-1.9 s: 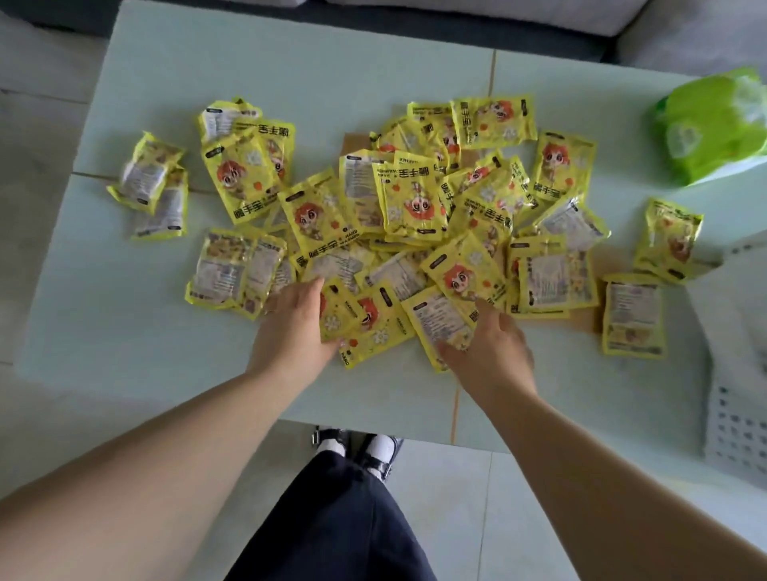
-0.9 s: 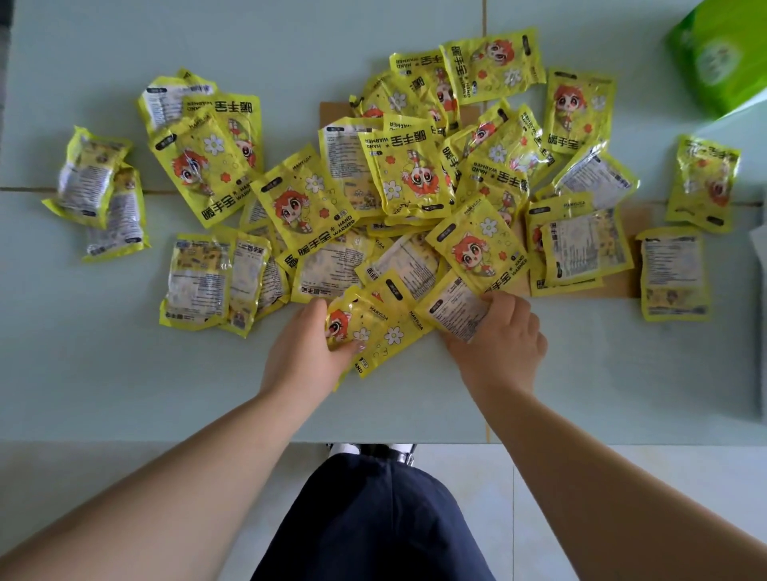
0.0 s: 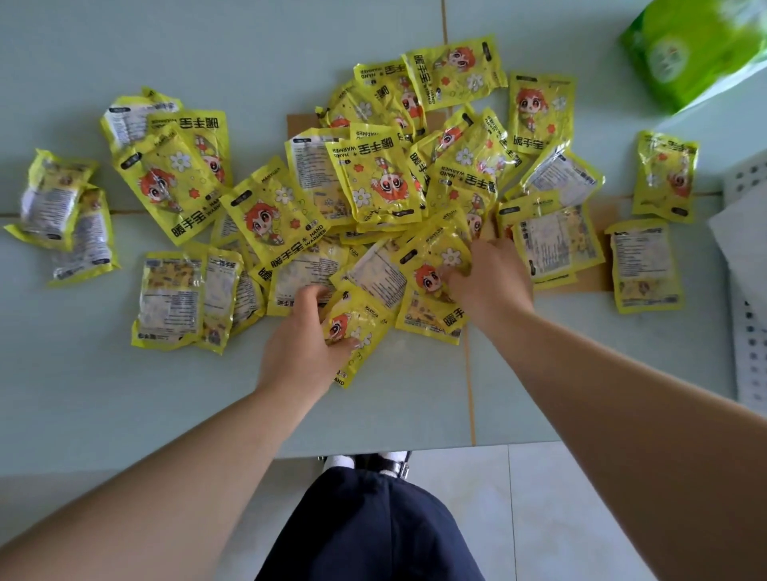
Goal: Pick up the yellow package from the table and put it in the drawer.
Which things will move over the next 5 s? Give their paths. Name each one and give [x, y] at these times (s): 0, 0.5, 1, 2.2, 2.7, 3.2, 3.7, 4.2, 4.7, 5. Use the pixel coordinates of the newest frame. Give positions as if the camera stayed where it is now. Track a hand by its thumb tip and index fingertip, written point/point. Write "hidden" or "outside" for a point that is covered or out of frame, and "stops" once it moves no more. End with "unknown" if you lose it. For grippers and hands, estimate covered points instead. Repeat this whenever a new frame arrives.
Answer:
bunch of yellow hand warmer packets: [354, 326] [382, 272] [376, 272] outside outside outside outside outside outside outside
bunch of yellow hand warmer packets: [434, 278] [461, 300] [446, 293] outside outside outside outside outside outside outside
left hand: [361, 335]/[329, 294] [389, 274]/[367, 267] [383, 270]/[359, 265] outside outside outside outside outside outside outside
right hand: [442, 264]/[466, 252] [471, 287]/[464, 298] [458, 283]/[458, 285] outside outside outside outside outside outside outside

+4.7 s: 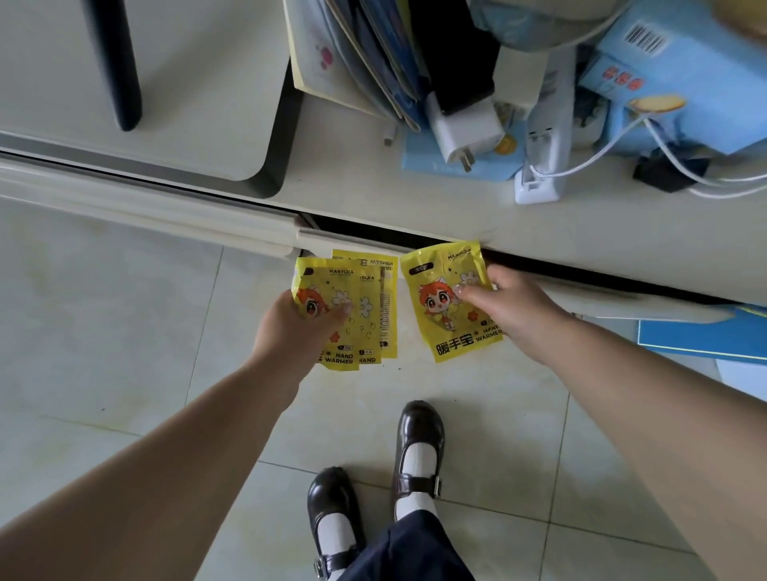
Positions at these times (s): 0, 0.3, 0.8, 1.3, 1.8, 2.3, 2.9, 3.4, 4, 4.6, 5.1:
bunch of yellow hand warmer packets: [343, 310] [343, 338] [341, 405] [340, 404] [375, 312] [373, 285] [383, 296] [363, 274] [370, 284] stops
bunch of yellow hand warmer packets: [452, 300] [446, 365] [434, 431] [435, 445] [465, 327] [438, 305] [437, 302] [436, 304] [450, 303] [455, 299] [436, 305]
wooden drawer with white front: [527, 285] [496, 311] [492, 340] [491, 359] [467, 359] stops
left hand: [350, 303]/[342, 298] [349, 330]/[341, 323] [347, 397]/[344, 390] [347, 393]/[344, 388] [382, 306]/[371, 302] [386, 276]/[360, 268] [383, 294]/[391, 257] [394, 313]/[415, 282] [396, 316]/[423, 301] [426, 338]/[444, 311] [430, 333]/[442, 302]
right hand: [452, 284]/[451, 287] [445, 350]/[444, 345] [436, 415]/[431, 409] [434, 430]/[430, 421] [469, 317]/[467, 310] [445, 288]/[454, 295] [440, 283]/[462, 291] [459, 291]/[460, 295] [479, 287]/[480, 294] [474, 283]/[483, 272] [473, 298]/[493, 280]

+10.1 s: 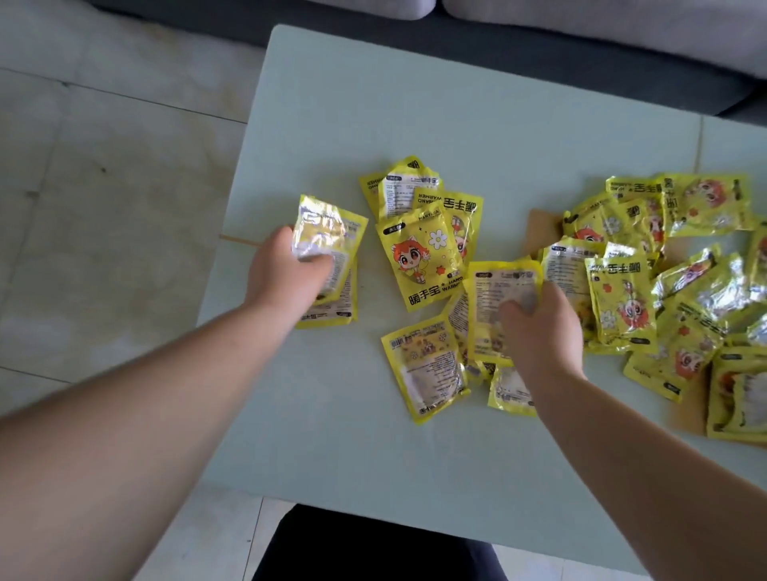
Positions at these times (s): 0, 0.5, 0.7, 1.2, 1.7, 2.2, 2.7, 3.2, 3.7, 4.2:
bunch of yellow hand warmer packets: [326, 246] [315, 243] [299, 233] [326, 296] [327, 278] [351, 327] [452, 415] outside outside outside
bunch of yellow hand warmer packets: [503, 311] [498, 303] [505, 296] [441, 367] [421, 375] [458, 382] [551, 531] outside outside outside
left hand: [325, 256]/[318, 251] [323, 245]/[291, 233] [303, 235]/[272, 220] [340, 296]/[332, 293] [342, 276]/[318, 271] [365, 326]/[357, 314] [462, 429]/[466, 403] outside outside outside
right hand: [513, 304]/[518, 303] [488, 294]/[520, 288] [497, 282]/[527, 267] [431, 354]/[447, 349] [418, 357]/[441, 349] [457, 361]/[470, 358] [566, 523]/[570, 503] outside outside outside

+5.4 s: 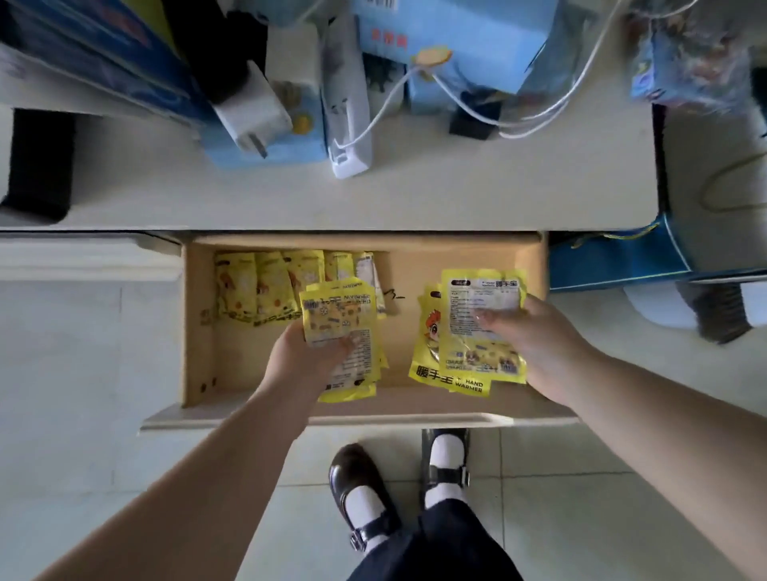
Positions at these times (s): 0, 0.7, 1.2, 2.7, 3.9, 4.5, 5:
bunch of yellow hand warmer packets: [342, 338] [373, 287] [367, 290] [356, 295] stops
bunch of yellow hand warmer packets: [472, 329] [435, 287] [428, 289] stops
left hand: [358, 339]/[348, 324] [387, 293]/[354, 283] [362, 303]/[321, 320] [392, 305]/[400, 322] [284, 315]/[287, 320] unknown
right hand: [465, 312]/[475, 298] [432, 275]/[443, 276] [440, 274]/[462, 253] [458, 328]/[461, 327] [378, 280]/[386, 271] unknown

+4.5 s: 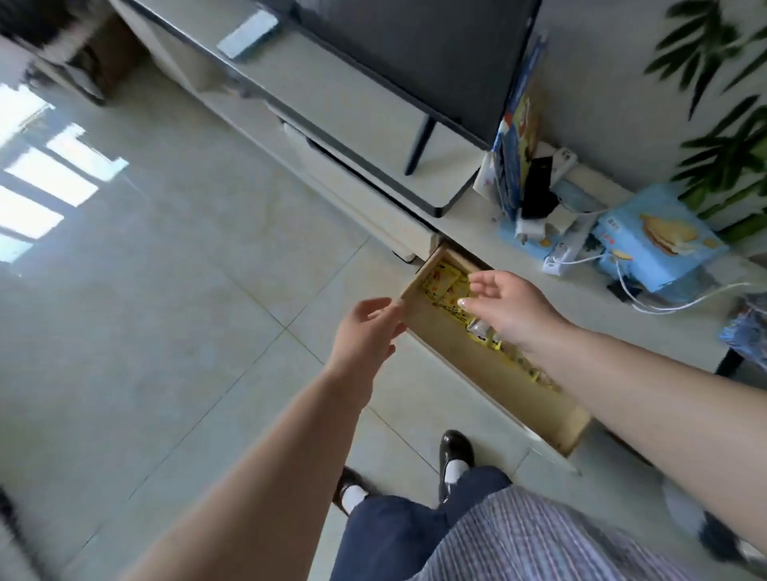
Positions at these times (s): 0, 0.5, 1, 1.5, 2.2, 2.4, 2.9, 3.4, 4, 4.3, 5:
left hand: [400, 299]/[399, 301] outside unknown
right hand: [458, 301]/[464, 277] outside/[32, 414] unknown

